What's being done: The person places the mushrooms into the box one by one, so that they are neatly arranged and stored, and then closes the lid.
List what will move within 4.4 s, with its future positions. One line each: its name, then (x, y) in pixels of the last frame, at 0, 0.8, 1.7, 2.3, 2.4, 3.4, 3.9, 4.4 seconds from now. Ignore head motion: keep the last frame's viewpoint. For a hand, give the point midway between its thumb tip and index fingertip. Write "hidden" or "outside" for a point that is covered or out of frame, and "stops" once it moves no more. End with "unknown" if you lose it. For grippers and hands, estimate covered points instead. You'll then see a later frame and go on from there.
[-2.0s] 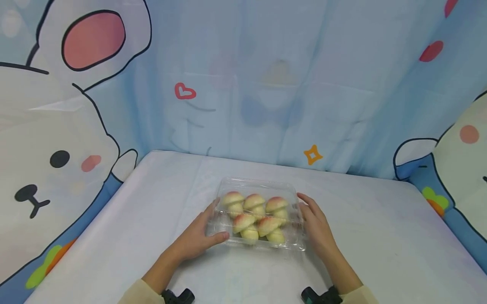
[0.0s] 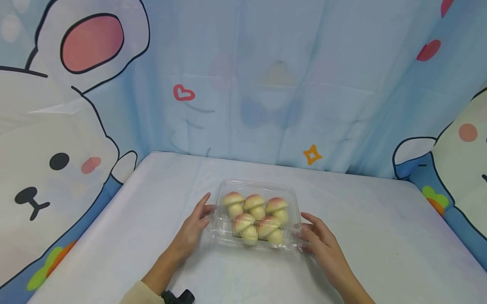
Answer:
left hand: (224, 203) (227, 211) stops
right hand: (313, 216) (312, 223) (311, 226) stops

